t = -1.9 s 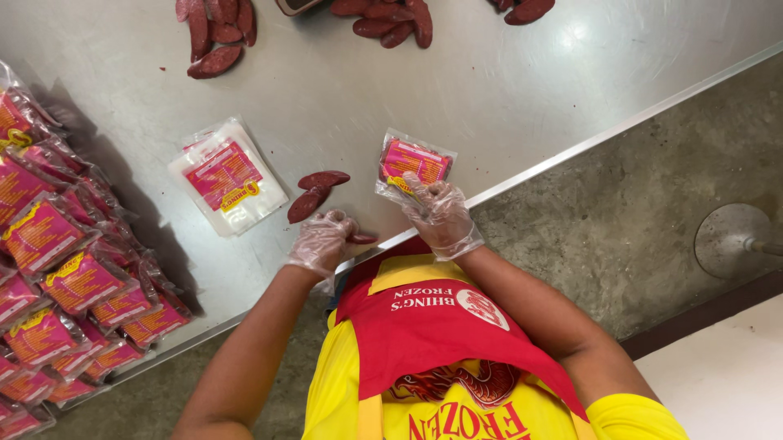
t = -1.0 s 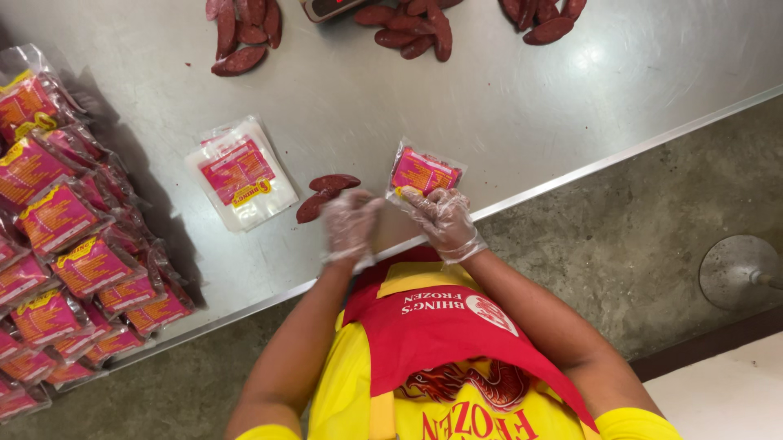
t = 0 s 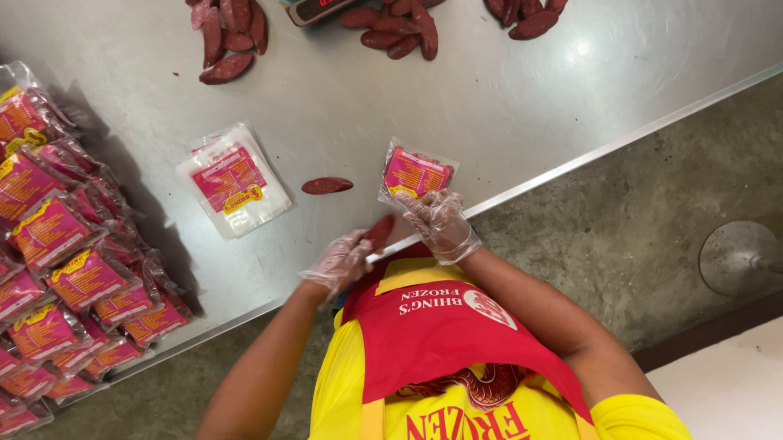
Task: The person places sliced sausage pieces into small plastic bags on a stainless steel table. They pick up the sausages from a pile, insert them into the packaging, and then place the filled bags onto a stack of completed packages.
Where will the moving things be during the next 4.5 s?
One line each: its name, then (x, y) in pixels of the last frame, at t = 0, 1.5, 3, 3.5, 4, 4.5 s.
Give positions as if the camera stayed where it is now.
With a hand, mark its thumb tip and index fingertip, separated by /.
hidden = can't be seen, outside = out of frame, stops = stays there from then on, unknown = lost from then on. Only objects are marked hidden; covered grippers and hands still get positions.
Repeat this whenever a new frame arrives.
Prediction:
plastic bag with pink label: (416, 175) (426, 180) (438, 204) (435, 207) (455, 185) (458, 228)
red sausage slice: (327, 186) (410, 223) hidden hidden hidden hidden
left hand: (369, 242)/(376, 235) (407, 226)/(416, 226) (410, 206)/(424, 195) (431, 225)/(427, 180) (443, 170)/(446, 170) (449, 236)/(465, 179)
right hand: (408, 218)/(401, 196) (423, 219)/(417, 201) (464, 205)/(451, 184) (461, 200)/(445, 178) (483, 171)/(457, 154) (473, 196)/(432, 198)

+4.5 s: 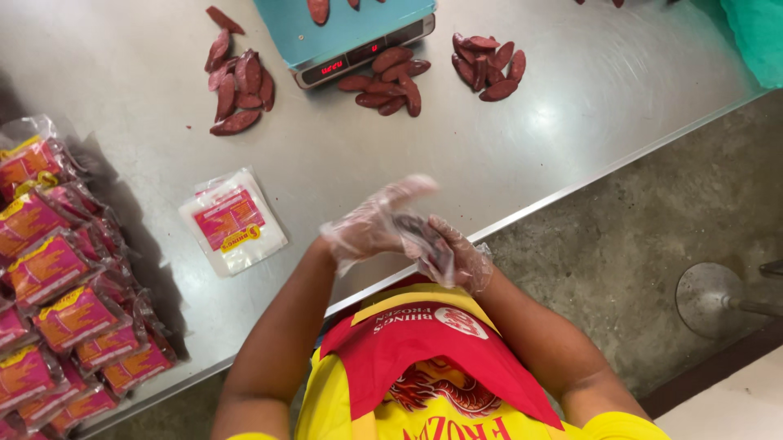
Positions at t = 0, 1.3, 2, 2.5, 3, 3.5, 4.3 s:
plastic bag with pink label: (423, 244) (392, 240) (416, 221) (338, 295) (41, 327) outside hidden
bunch of red sausage slices: (239, 83) (239, 83) (239, 83) (239, 83) (239, 83) (239, 83) (209, 98)
left hand: (415, 249)/(427, 197) (376, 236)/(376, 238) (400, 229)/(401, 211) (364, 286)/(354, 277) (121, 321)/(117, 294) (99, 259)/(79, 225) (205, 38)/(193, 18)
right hand: (435, 217)/(400, 222) (403, 231)/(400, 228) (414, 233)/(416, 201) (363, 260)/(368, 259) (310, 261)/(319, 256) (335, 245)/(331, 236) (364, 250)/(356, 238)

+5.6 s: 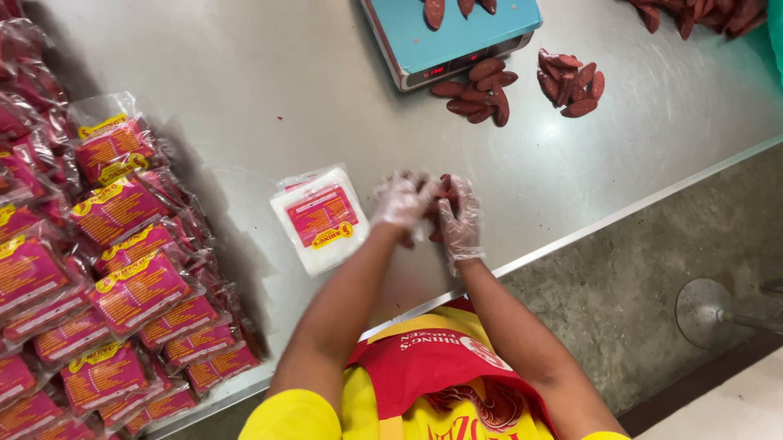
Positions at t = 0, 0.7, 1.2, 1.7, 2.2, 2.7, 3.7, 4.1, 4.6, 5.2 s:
plastic bag with pink label: (322, 220) (331, 204) (334, 211) (327, 211) (371, 195) (427, 156) (517, 191) (510, 184) stops
red sausage slice: hidden hidden hidden hidden hidden hidden (372, 236) (479, 249) (476, 222) hidden
left hand: (418, 216)/(427, 177) (359, 229)/(352, 224) (350, 222)/(347, 223) (334, 223)/(328, 225) (355, 214)/(351, 198) (404, 187)/(410, 168) (374, 252)/(365, 244) (470, 256)/(471, 260) (482, 230)/(471, 231) (463, 227)/(464, 211)
right hand: (441, 203)/(454, 183) (384, 229)/(379, 210) (385, 224)/(376, 209) (363, 236)/(361, 189) (377, 212)/(369, 192) (453, 175)/(453, 151) (508, 210)/(498, 203) (485, 206)/(490, 198) (494, 212)/(483, 195) (499, 208)/(485, 196)

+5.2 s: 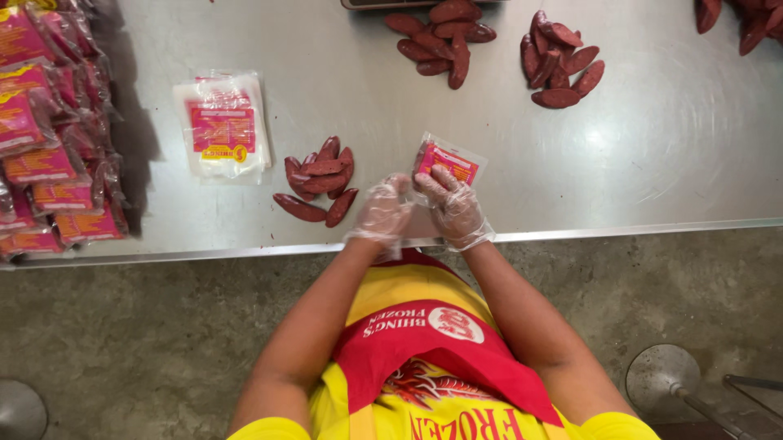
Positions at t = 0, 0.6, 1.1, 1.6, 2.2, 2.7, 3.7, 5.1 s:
plastic bag with pink label: (445, 170) (446, 177) (443, 172) (443, 172) (444, 180) (444, 183) (462, 194) (457, 202)
red sausage slice: (300, 208) (322, 234) (419, 216) hidden hidden hidden hidden hidden
red sausage slice: hidden hidden hidden hidden (310, 185) (426, 227) hidden hidden
left hand: (396, 203)/(403, 185) (338, 244)/(329, 238) (423, 224)/(404, 216) (418, 194)/(410, 191) (320, 193)/(313, 179) (429, 234)/(421, 226) (376, 230)/(396, 208) (439, 233)/(434, 225)
right hand: (435, 196)/(419, 179) (442, 194)/(434, 175) (442, 203)/(432, 179) (434, 205)/(428, 188) (447, 209)/(441, 179) (453, 216)/(447, 189) (450, 231)/(453, 209) (474, 177)/(473, 166)

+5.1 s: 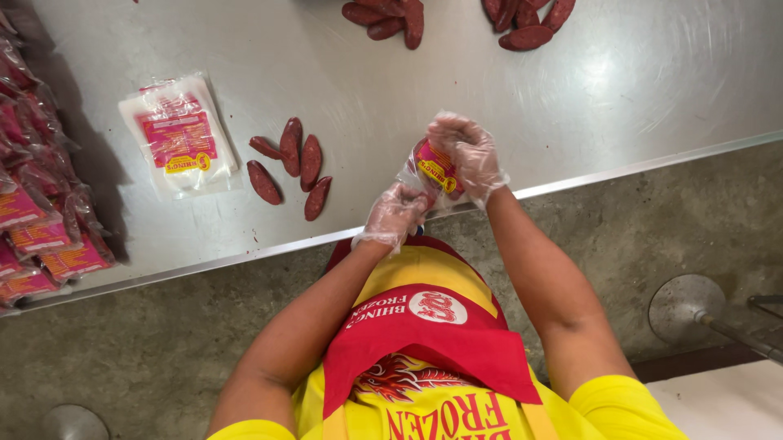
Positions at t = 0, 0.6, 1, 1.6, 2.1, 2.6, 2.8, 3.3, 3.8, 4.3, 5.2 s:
plastic bag with pink label: (436, 170) (450, 150) (443, 165) (472, 144) (453, 161) (455, 167) (462, 171) (464, 166) (457, 159) (459, 162) (467, 163)
red sausage slice: (317, 198) (317, 198) (336, 191) (362, 181) (425, 198) hidden hidden hidden hidden hidden hidden
red sausage slice: (266, 148) (266, 148) (266, 148) (266, 148) (266, 148) (266, 148) (286, 162) (332, 194) hidden hidden hidden
red sausage slice: (291, 145) (291, 145) (291, 145) (291, 145) (291, 145) (291, 145) (291, 145) (291, 145) (291, 145) (300, 137) (471, 194)
left hand: (426, 205)/(420, 199) (436, 164)/(434, 158) (356, 200)/(354, 190) (350, 200)/(354, 187) (423, 201)/(431, 197) (402, 194)/(403, 197) (294, 180)/(299, 169) (325, 195)/(314, 191) (425, 187)/(420, 181) (298, 171)/(286, 142) (433, 207)/(439, 210)
right hand: (447, 140)/(443, 129) (416, 171)/(399, 159) (456, 129)/(447, 118) (435, 184)/(453, 141) (439, 190)/(443, 177) (437, 199)/(439, 186) (445, 199)/(452, 190) (439, 198)/(451, 173) (433, 189)/(432, 168) (450, 195)/(449, 158) (455, 205)/(458, 188)

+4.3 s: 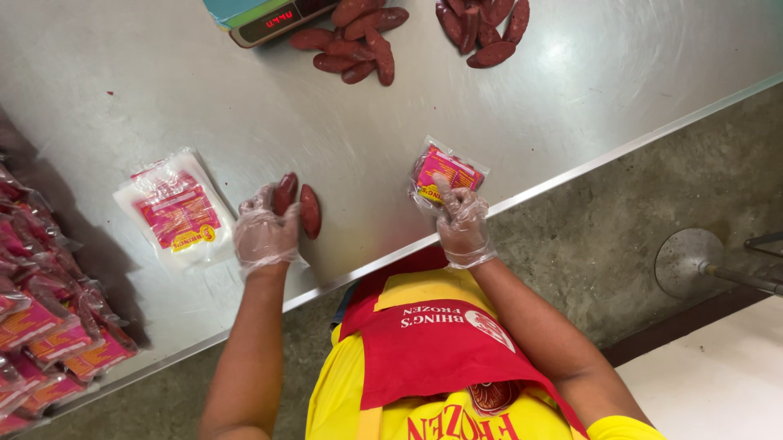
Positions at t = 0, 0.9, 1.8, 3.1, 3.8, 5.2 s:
plastic bag with pink label: (447, 178) (455, 179) (455, 178) (461, 172) (455, 174) (464, 177)
red sausage slice: (284, 193) (463, 218) hidden hidden hidden hidden
red sausage slice: (310, 211) (310, 211) (332, 209) hidden hidden hidden
red sausage slice: (273, 238) (273, 238) (273, 238) (290, 225) (321, 201) hidden
left hand: (293, 213)/(277, 187) (429, 225)/(436, 225) (339, 225)/(313, 208) (310, 233)/(277, 220) (310, 219)/(310, 215) (428, 186)/(419, 177)
right hand: (444, 211)/(436, 177) (450, 221)/(451, 205) (454, 217)/(456, 190) (451, 211)/(468, 185) (444, 207)/(440, 184) (455, 205)/(448, 186)

